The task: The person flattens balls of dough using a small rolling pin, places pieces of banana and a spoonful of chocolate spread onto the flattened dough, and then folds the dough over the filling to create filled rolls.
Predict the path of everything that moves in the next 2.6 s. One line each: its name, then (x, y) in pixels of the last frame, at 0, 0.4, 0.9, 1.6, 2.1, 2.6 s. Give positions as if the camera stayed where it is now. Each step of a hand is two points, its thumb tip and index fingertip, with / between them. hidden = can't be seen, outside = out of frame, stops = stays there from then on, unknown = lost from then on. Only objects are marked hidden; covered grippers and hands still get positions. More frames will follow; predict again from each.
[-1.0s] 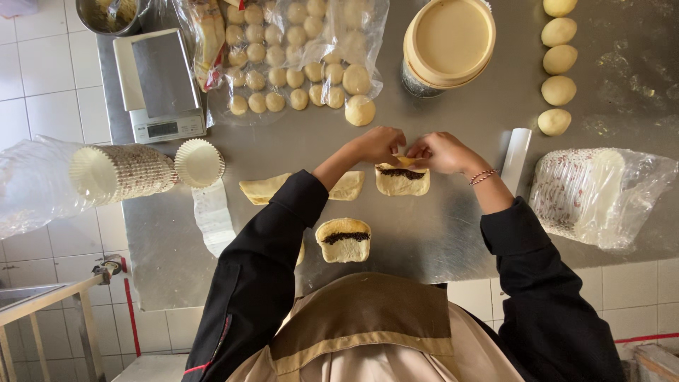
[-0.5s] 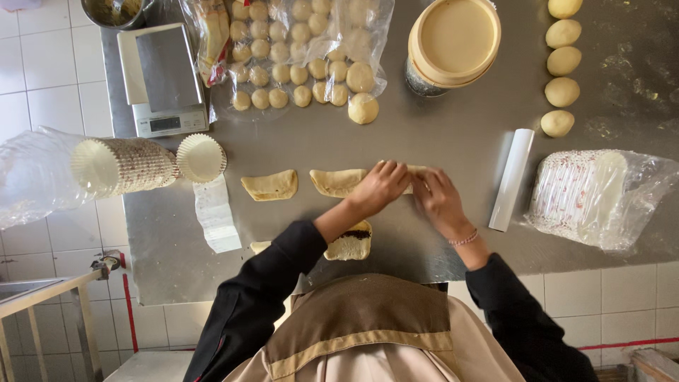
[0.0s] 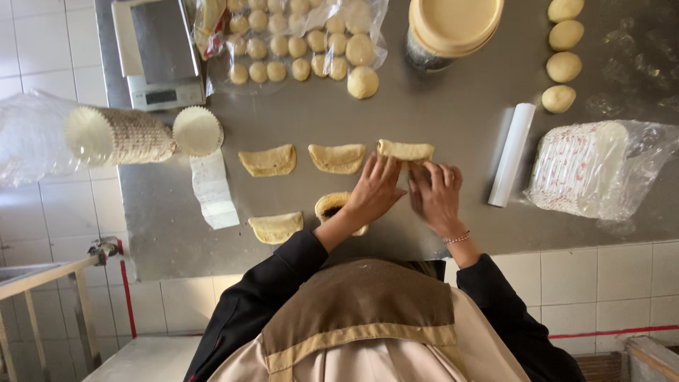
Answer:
flattened dough with banana and chocolate filling: (335, 210) (345, 229) (343, 232) (345, 235) (344, 231) (332, 230)
left hand: (406, 193)/(398, 160) (341, 211)/(341, 194) (349, 215)/(342, 202) (344, 230)/(343, 227) (358, 263)/(345, 235) (332, 262)/(326, 244)
right hand: (411, 183)/(414, 167) (362, 209)/(359, 193) (353, 213)/(360, 204) (357, 232)/(358, 227) (357, 255)/(354, 239) (348, 216)/(350, 198)

